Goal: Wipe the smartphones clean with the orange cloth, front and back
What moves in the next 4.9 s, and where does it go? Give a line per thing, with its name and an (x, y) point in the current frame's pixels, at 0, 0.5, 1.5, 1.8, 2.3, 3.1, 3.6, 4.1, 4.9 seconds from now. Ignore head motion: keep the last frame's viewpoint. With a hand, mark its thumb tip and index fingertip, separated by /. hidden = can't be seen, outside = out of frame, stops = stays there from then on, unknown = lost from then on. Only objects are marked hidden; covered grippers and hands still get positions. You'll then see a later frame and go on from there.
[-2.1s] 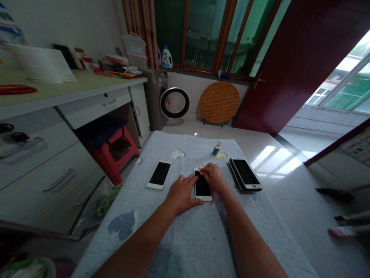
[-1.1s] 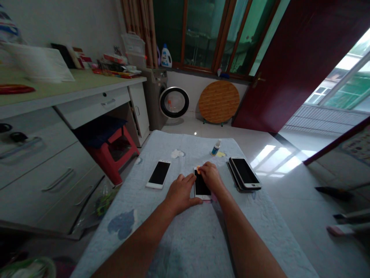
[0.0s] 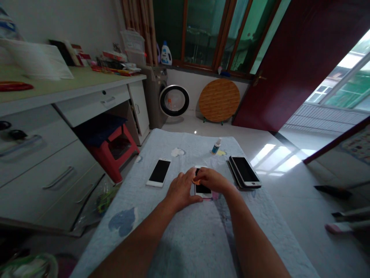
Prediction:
orange cloth: (197, 182) (206, 191) (203, 168) (198, 180) (209, 188) (195, 166) (201, 166) (195, 166) (209, 170)
left hand: (201, 200)/(197, 169) (202, 202)/(200, 177) (203, 201)/(201, 176) (201, 200)/(195, 170) (202, 201)/(200, 176) stops
right hand: (200, 182)/(193, 184) (212, 194)/(205, 196) (204, 169)/(200, 170) (202, 181)/(196, 183) (215, 189)/(207, 191) (198, 168)/(194, 167) (205, 167)/(201, 166) (197, 168)/(195, 166) (210, 170)/(209, 172)

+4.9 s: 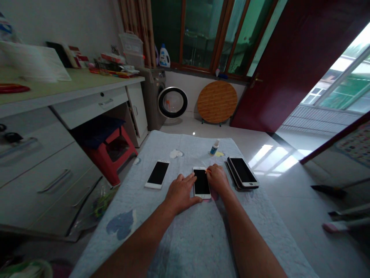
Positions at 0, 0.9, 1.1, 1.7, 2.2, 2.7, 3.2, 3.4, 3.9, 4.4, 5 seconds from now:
orange cloth: (207, 171) (201, 167) (194, 166) (200, 166) (200, 168) (195, 189) (207, 189) (205, 176) (194, 168) (192, 167) (207, 170)
right hand: (208, 171)/(207, 173) (202, 168)/(199, 170) (195, 171)/(192, 171) (202, 169)/(198, 169) (204, 170)/(199, 171) (200, 191)/(195, 195) (212, 192)/(206, 195) (210, 179)/(204, 179) (196, 170)/(193, 172) (193, 167)/(191, 169) (208, 170)/(206, 170)

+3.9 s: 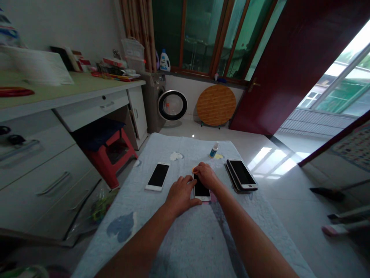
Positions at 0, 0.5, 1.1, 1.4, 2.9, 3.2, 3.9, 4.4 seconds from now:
orange cloth: (194, 170) (192, 169) (207, 172) (209, 185) (202, 167) (192, 168) (192, 176) (191, 176)
left hand: (201, 203)/(199, 183) (202, 203)/(197, 185) (202, 203)/(198, 181) (203, 203)/(197, 181) (202, 202)/(198, 182) (202, 202)/(199, 183) (203, 202)/(197, 184) (202, 201)/(191, 173)
right hand: (196, 172)/(193, 174) (193, 170)/(191, 171) (208, 172)/(206, 172) (211, 184)/(208, 184) (204, 168)/(202, 168) (194, 168)/(192, 169) (193, 178)/(191, 179) (193, 179)/(190, 181)

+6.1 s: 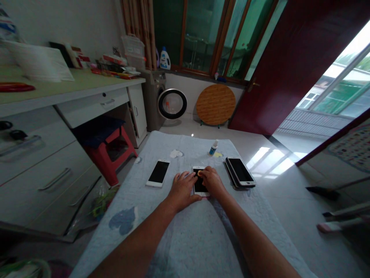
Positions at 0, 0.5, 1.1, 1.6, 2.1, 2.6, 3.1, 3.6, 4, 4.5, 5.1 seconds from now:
orange cloth: (200, 175) (192, 168) (206, 171) (210, 199) (211, 208) (209, 201) (205, 196) (202, 191) (201, 168) (195, 188) (208, 193)
left hand: (203, 199)/(200, 178) (204, 198)/(200, 181) (202, 198)/(199, 179) (202, 197)/(199, 179) (202, 194)/(199, 179) (195, 188)/(198, 179) (193, 187)/(198, 179) (200, 196)/(199, 179) stops
right hand: (202, 176)/(197, 175) (193, 167)/(190, 169) (206, 171)/(204, 169) (212, 192)/(207, 192) (213, 202)/(208, 204) (210, 197)/(207, 199) (195, 196)/(192, 197) (203, 191)/(200, 192) (201, 168)/(198, 170) (200, 191)/(193, 193) (209, 184)/(206, 184)

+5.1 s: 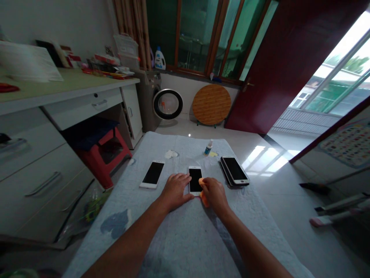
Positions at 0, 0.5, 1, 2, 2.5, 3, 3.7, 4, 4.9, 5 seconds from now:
orange cloth: (203, 193) (198, 169) (186, 168) (188, 171) (188, 179) (188, 190) (203, 197) (207, 195) (208, 193) (206, 197)
right hand: (204, 184)/(201, 183) (199, 165)/(197, 164) (188, 167)/(185, 169) (188, 173)/(185, 174) (188, 188)/(185, 190) (189, 198)/(188, 199) (206, 202)/(201, 203) (207, 201)/(204, 200) (211, 194)/(207, 196) (209, 194)/(206, 195)

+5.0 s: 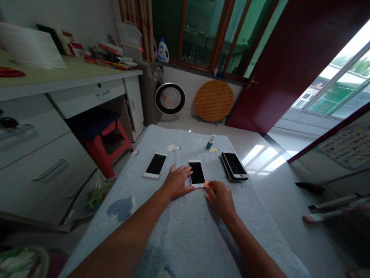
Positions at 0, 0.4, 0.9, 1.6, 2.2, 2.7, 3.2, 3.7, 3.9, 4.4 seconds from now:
orange cloth: (207, 188) (203, 177) (196, 159) (195, 160) (203, 181) (208, 186) (206, 183) (204, 177) (202, 179) (194, 177)
left hand: (195, 188)/(195, 173) (195, 189)/(195, 173) (196, 189)/(196, 174) (196, 189)/(195, 174) (195, 190)/(195, 174) (195, 189)/(194, 172) (198, 187)/(196, 171) (190, 174)/(191, 162) (194, 181)/(194, 165) (193, 189)/(189, 173)
right hand: (210, 186)/(207, 186) (205, 175)/(202, 175) (199, 160)/(195, 160) (197, 161)/(193, 161) (206, 179)/(202, 178) (208, 177)/(205, 174) (205, 173)/(202, 171) (204, 171)/(202, 171) (203, 173)/(201, 172) (196, 183)/(191, 177)

